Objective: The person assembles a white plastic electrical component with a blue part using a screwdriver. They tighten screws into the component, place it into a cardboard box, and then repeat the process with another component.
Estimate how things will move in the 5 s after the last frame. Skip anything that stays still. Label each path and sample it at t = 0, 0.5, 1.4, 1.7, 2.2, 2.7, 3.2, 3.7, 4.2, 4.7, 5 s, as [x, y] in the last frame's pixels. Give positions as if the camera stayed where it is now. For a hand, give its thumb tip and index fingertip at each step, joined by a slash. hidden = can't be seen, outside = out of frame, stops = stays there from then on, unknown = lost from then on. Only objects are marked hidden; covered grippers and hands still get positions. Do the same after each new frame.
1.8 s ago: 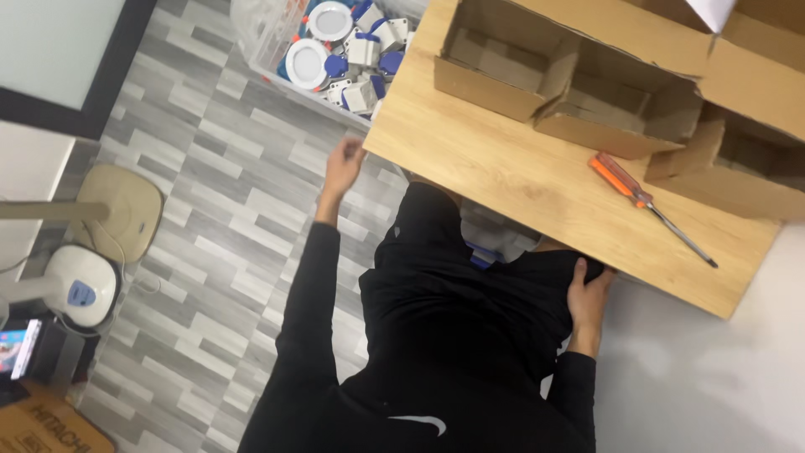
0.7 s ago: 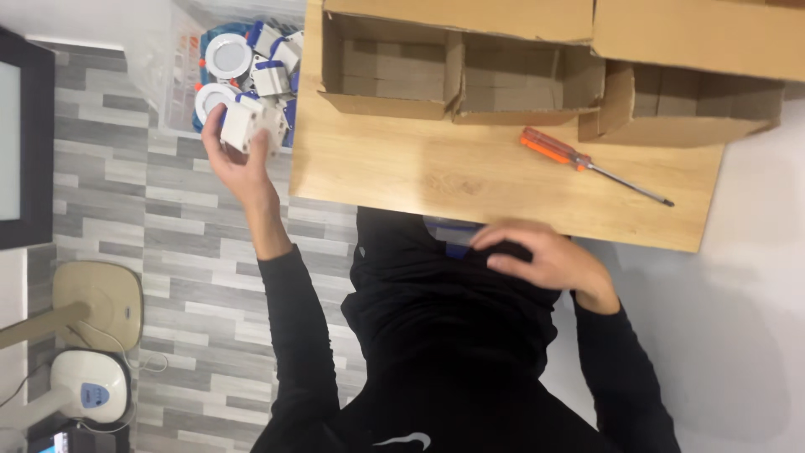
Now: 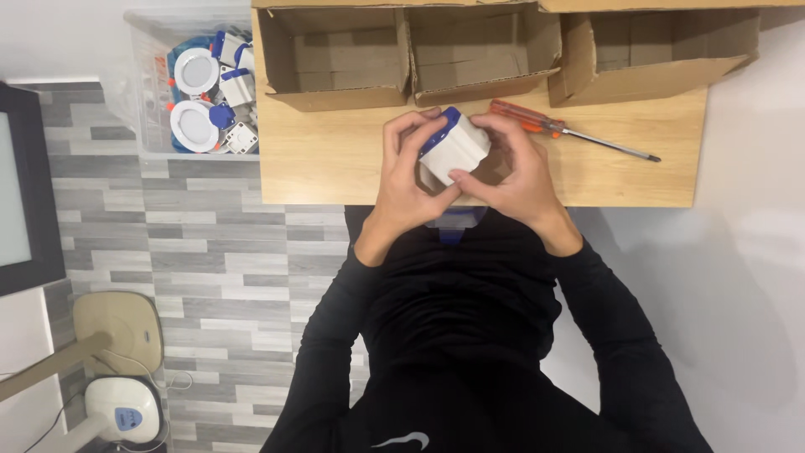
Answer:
white and blue plastic socket: [454, 147] [453, 152] [454, 153] [454, 164] [455, 165] [454, 153] [454, 157] [452, 155] stops
small round white cap: hidden [465, 153] [462, 150] [462, 150] [461, 150] [460, 150] hidden hidden hidden [477, 58] [477, 58]
left hand: [465, 174]/[443, 118] [466, 158]/[476, 135] [472, 158]/[473, 139] [463, 166]/[489, 154] [470, 166]/[487, 155] [477, 163]/[471, 143] [485, 119]/[469, 123] [496, 105]/[494, 78] [490, 86]/[498, 82] [462, 119]/[466, 99] [435, 177]/[462, 153]
right hand: [451, 176]/[476, 117] [452, 173]/[468, 131] [455, 169]/[466, 130] [452, 174]/[468, 129] [451, 178]/[466, 133] [449, 175]/[467, 133] [453, 178]/[468, 143] [558, 125]/[588, 101] [609, 86]/[648, 72] [619, 93]/[655, 76] [516, 149]/[531, 118]

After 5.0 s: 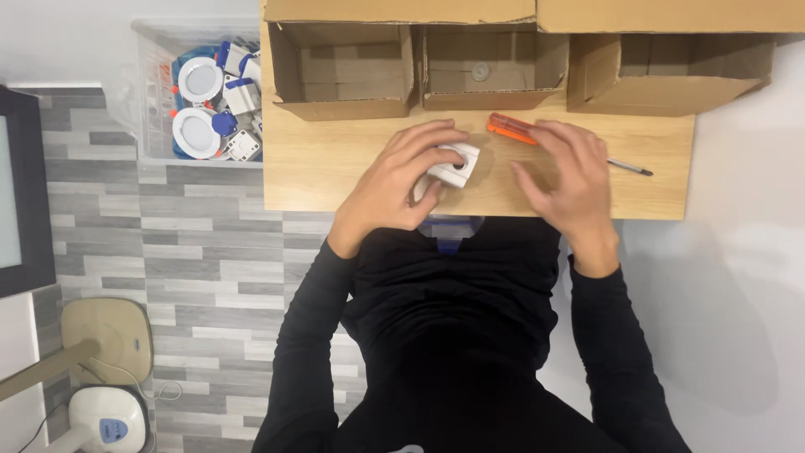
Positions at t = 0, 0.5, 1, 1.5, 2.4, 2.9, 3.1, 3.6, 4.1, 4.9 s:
orange-handled screwdriver: [553, 142] [574, 156] [649, 189] [612, 200] [589, 199] [585, 205] [583, 209] [581, 209] [577, 211] [576, 214]
left hand: [437, 185]/[464, 161] [451, 199]/[451, 158] [464, 191]/[462, 153] [461, 184]/[462, 143] [465, 181]/[466, 144] stops
right hand: [515, 159]/[531, 130] [541, 158]/[554, 123] [701, 195]/[763, 179] [668, 195]/[683, 195] [640, 189]/[649, 193] [635, 195]/[629, 215] [624, 197]/[619, 228] [609, 222]/[624, 206] [616, 201]/[607, 208] [606, 217]/[607, 210]

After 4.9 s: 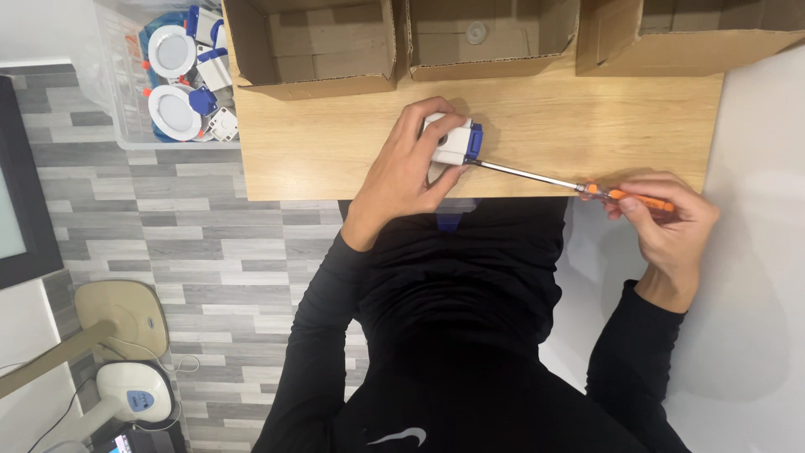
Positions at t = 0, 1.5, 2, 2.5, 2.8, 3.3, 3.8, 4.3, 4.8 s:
orange-handled screwdriver: [587, 190] [590, 184] [590, 186] [588, 187] [590, 186] [585, 193] [591, 188] [593, 189] [606, 190]
small metal screw: [469, 161] [468, 160] [468, 160] [468, 160] [468, 161] [468, 161] [467, 160] [468, 160] [433, 116]
left hand: [465, 162]/[464, 120] [465, 162]/[463, 119] [466, 161]/[465, 119] [468, 162]/[465, 119] [468, 162]/[464, 120] [466, 162]/[463, 118] [466, 162]/[462, 113] [465, 162]/[461, 115] [476, 158]/[476, 151]
right hand: [621, 196]/[622, 188] [614, 199]/[628, 192] [621, 190]/[626, 180] [635, 174]/[619, 191] [618, 196]/[631, 192] [626, 187]/[626, 194] [642, 173]/[617, 192] [616, 208]/[631, 203] [625, 207]/[643, 210]

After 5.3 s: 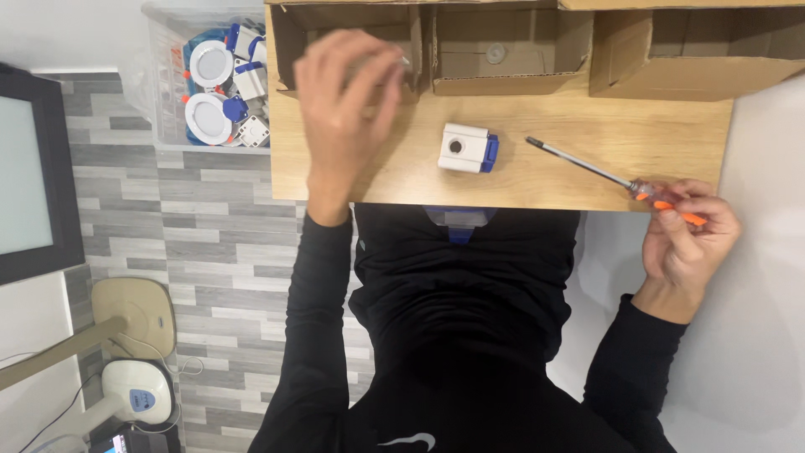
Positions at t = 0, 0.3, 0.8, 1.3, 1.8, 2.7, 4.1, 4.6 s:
orange-handled screwdriver: [639, 191] [645, 184] [632, 183] [611, 189] stops
small metal screw: [405, 62] [392, 53] [370, 38] stops
left hand: [398, 64]/[393, 55] [438, 108]/[432, 88] [495, 177]/[487, 126] [482, 167]/[491, 137] [483, 166]/[492, 137] [487, 169]/[492, 136] [494, 178]/[491, 140] [492, 178]/[494, 140]
right hand: [662, 209]/[679, 212] [675, 210]/[687, 203] [684, 189]/[685, 189] [663, 194]/[662, 193] [659, 192]/[657, 190] [663, 191]/[658, 192] [629, 208]/[649, 198] [634, 201]/[645, 198]

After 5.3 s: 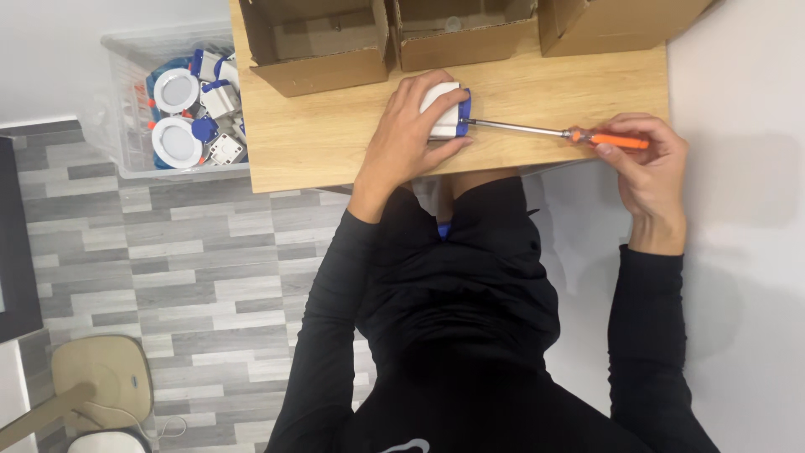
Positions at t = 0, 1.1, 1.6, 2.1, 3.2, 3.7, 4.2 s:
orange-handled screwdriver: [574, 135] [572, 140] [572, 141] [570, 139] [598, 124] [600, 118] [596, 124]
left hand: [470, 136]/[466, 96] [458, 135]/[465, 103] [462, 128]/[462, 100] [455, 128]/[459, 100] [443, 96]/[443, 89] [389, 54]/[374, 38] [474, 126]/[449, 89]
right hand: [596, 147]/[614, 132] [605, 140]/[608, 139] [610, 128]/[606, 139] [610, 132]/[601, 128] [622, 142]/[640, 130] [628, 138]/[645, 127] [643, 129]/[649, 124]

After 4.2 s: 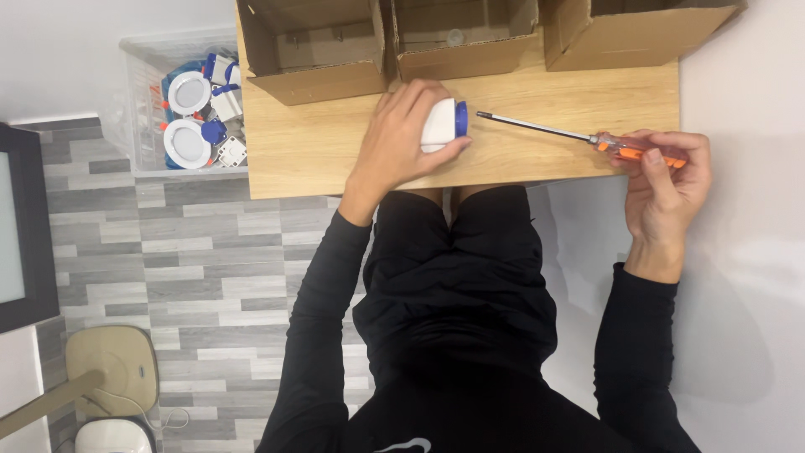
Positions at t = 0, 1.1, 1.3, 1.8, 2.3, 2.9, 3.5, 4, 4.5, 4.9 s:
orange-handled screwdriver: [600, 141] [584, 156] [583, 157] [583, 156] [582, 156] [578, 162] stops
left hand: [470, 140]/[446, 101] [466, 145]/[464, 123] [465, 146]/[466, 125] stops
right hand: [649, 149]/[656, 143] [633, 159]/[640, 154] [631, 160]/[637, 153] [632, 156]/[632, 152] [635, 152]/[627, 151] [611, 163]/[608, 160] [638, 156]/[605, 144] [604, 179]/[626, 152] [628, 154]/[622, 150] [632, 140]/[604, 170]

